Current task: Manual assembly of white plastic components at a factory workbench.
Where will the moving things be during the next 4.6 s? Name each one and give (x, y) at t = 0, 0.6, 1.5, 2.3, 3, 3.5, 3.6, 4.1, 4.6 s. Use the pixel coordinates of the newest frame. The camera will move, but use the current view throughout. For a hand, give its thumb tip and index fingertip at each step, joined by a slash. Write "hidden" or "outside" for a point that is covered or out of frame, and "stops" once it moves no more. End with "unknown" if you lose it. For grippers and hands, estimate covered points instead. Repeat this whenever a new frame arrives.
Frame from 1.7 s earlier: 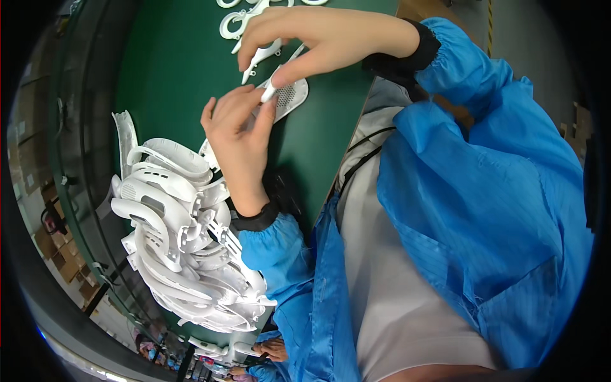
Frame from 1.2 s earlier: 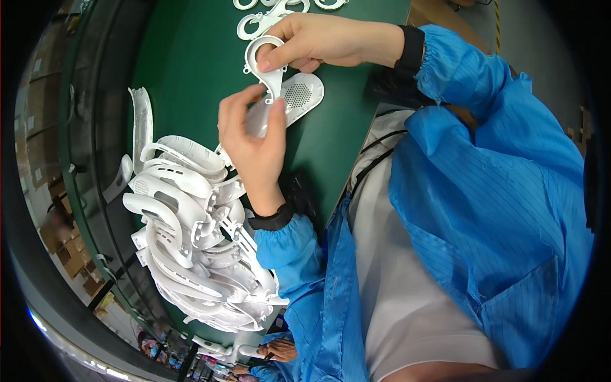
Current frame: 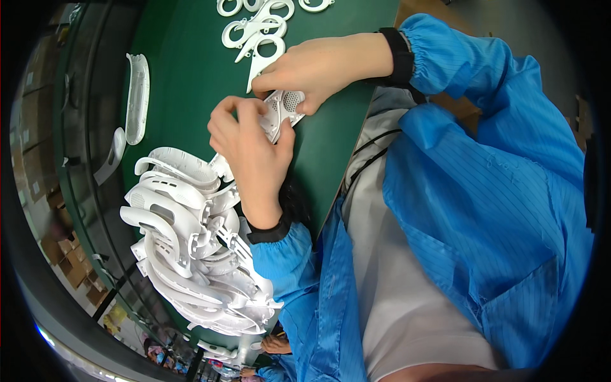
white curved shell with grille: (267, 124) (265, 116) outside hidden hidden hidden hidden hidden hidden
white curved shell with grille: (137, 98) (137, 98) (146, 55) (224, 82) (262, 101) (259, 104) (266, 97) (265, 104) (267, 110)
white ring bracket with pointed tail: hidden hidden hidden hidden (249, 47) (275, 87) (283, 82) (276, 89) (274, 93)
left hand: (281, 122)/(268, 112) (279, 112)/(258, 92) (259, 74)/(255, 71) (215, 113)/(209, 106) (256, 104)/(237, 91) (279, 102)/(266, 100) (281, 102)/(269, 100) (281, 99)/(272, 104) (272, 100)/(254, 104)
right hand: (302, 106)/(270, 93) (281, 99)/(287, 82) (150, 28)/(136, 32) (245, 51)/(242, 56) (237, 33)/(242, 27) (290, 79)/(292, 63) (292, 80)/(288, 64) (292, 80)/(272, 72) (292, 87)/(260, 86)

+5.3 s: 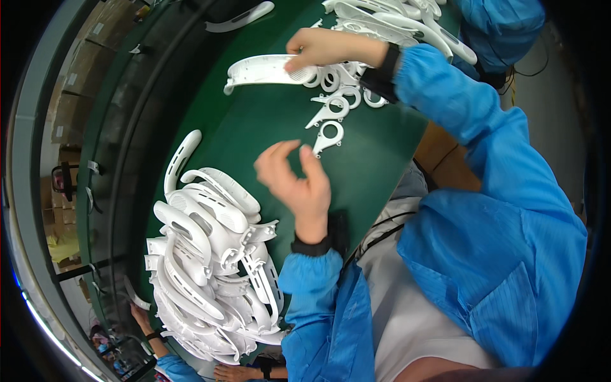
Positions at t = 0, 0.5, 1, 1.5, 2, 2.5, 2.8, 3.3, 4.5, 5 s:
white curved shell with grille: (270, 72) (227, 44) (227, 44) (227, 44) hidden hidden hidden hidden hidden hidden
white curved shell with oval window: (241, 18) (261, 1) (271, 10) (332, 175) (328, 187) (324, 173) (318, 172) (196, 258) (202, 213) (199, 214)
white curved shell with side slots: (180, 160) (180, 160) (180, 160) (180, 160) (180, 160) (180, 160) (180, 160) (180, 160) (180, 160) (307, 147)
white ring bracket with pointed tail: hidden hidden hidden hidden hidden (323, 110) (335, 107) (301, 104) (280, 47) (337, 148)
left hand: (306, 152)/(296, 146) (314, 142)/(298, 135) (306, 146)/(296, 139) (327, 170)/(317, 165) (320, 175)/(313, 180) (320, 168)/(306, 163) (315, 194)/(291, 157) (188, 245)/(173, 227) (191, 216)/(182, 224) (304, 215)/(276, 202)
right hand: (285, 75)/(300, 71) (268, 9)/outside (284, 5)/(281, 1) (338, 142)/(327, 135) (334, 152)/(313, 134) (325, 102)/(328, 103) (345, 106)/(348, 109) (302, 92)/(278, 71) (272, 41)/(267, 35) (333, 142)/(323, 130)

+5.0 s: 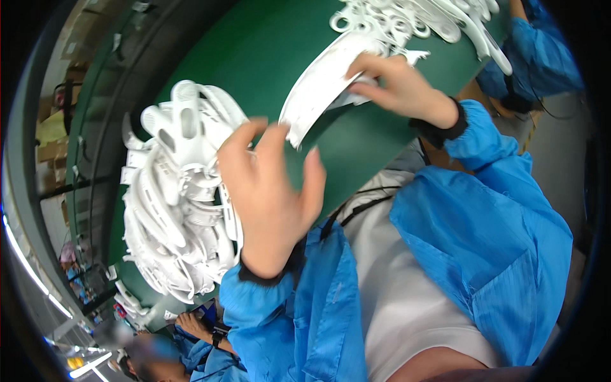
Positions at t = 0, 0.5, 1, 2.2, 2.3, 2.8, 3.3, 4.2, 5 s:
white curved shell with side slots: (323, 86) (346, 117) (344, 115) (320, 66) (292, 33) (209, 9) (209, 9) hidden hidden
white ring bracket with pointed tail: (355, 94) (391, 100) (357, 115) hidden hidden hidden hidden hidden hidden
white curved shell with grille: hidden hidden (156, 84) (156, 84) (156, 84) (156, 84) (189, 43) (330, 121) (326, 122)
white ring bracket with pointed tail: (355, 59) (355, 59) (355, 59) (355, 59) (355, 59) hidden hidden (352, 57) (349, 119)
left hand: (300, 147)/(275, 121) (335, 139)/(317, 108) (347, 126)/(340, 121) (346, 108)/(337, 87) (343, 106)/(337, 91) (344, 102)/(344, 100) (307, 85)/(322, 76) (314, 120)/(317, 103) (336, 138)/(328, 133)
right hand: (353, 86)/(345, 70) (387, 102)/(386, 98) (362, 118)/(368, 113) (345, 69)/(360, 70) (316, 38)/(329, 41) (191, 60)/(203, 47) (244, 35)/(250, 35) (358, 60)/(352, 51) (360, 124)/(350, 109)

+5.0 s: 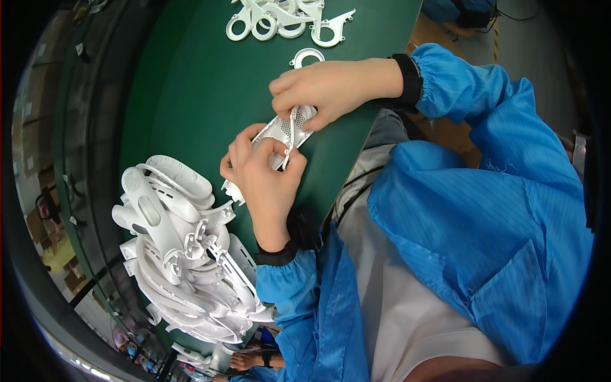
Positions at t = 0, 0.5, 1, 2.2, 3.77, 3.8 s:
white curved shell with grille: (272, 143) (278, 140) (274, 145) (149, 63) hidden hidden
white ring bracket with pointed tail: (307, 60) (307, 60) (307, 60) (253, 86) (181, 45) (181, 45)
left hand: (290, 154)/(280, 154) (287, 139)/(266, 127) (286, 138)/(264, 122) (296, 125)/(296, 126) (297, 104)/(294, 106) (298, 104)/(294, 106)
right hand: (309, 127)/(292, 117) (299, 125)/(286, 115) (287, 122)/(283, 109) (292, 67)/(291, 59) (208, 32)/(207, 32) (208, 32)/(207, 32)

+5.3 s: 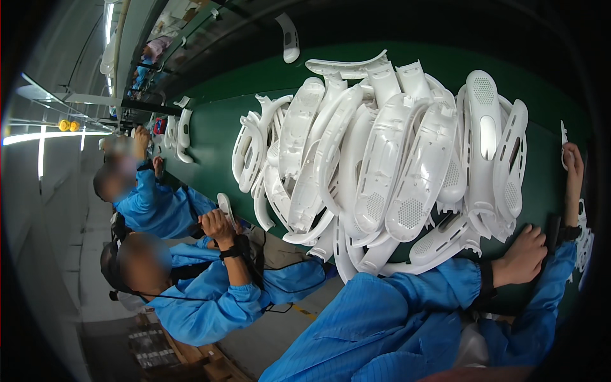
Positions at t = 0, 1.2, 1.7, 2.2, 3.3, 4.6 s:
white ring bracket with pointed tail: (564, 143) hidden hidden hidden (535, 272) (524, 269)
white curved shell with grille: (347, 66) (347, 66) (392, 59) (573, 229) (546, 295) (524, 264)
left hand: (536, 265)/(536, 259) (540, 269)/(539, 258) (541, 266)/(543, 257) (541, 215)/(539, 210) (531, 268)/(539, 260) (516, 273)/(529, 255)

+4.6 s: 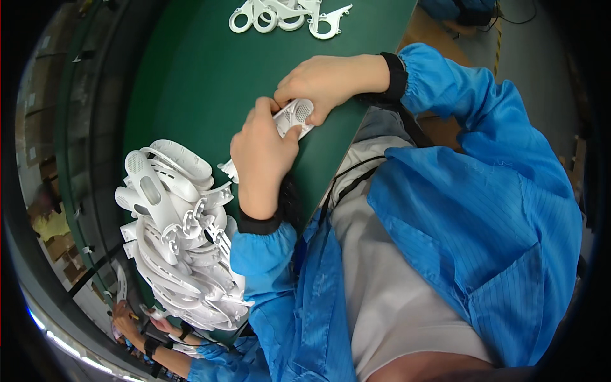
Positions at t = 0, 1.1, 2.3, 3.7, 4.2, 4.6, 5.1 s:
white curved shell with grille: (279, 128) (280, 125) outside stops
white ring bracket with pointed tail: (327, 23) (327, 23) (327, 23) hidden (310, 34) (322, 27) (330, 27)
left hand: (296, 133)/(275, 116) (296, 130)/(280, 117) (236, 95)/(250, 84) (242, 94)/(245, 97) (190, 19)/(198, 21) (211, 102)/(228, 53) (132, 221)/(105, 127)
right hand: (315, 118)/(290, 104) (313, 116)/(286, 100) (186, 44)/(185, 38) (298, 44)/(299, 23) (308, 49)/(308, 33) (317, 41)/(322, 28) (323, 34)/(326, 22)

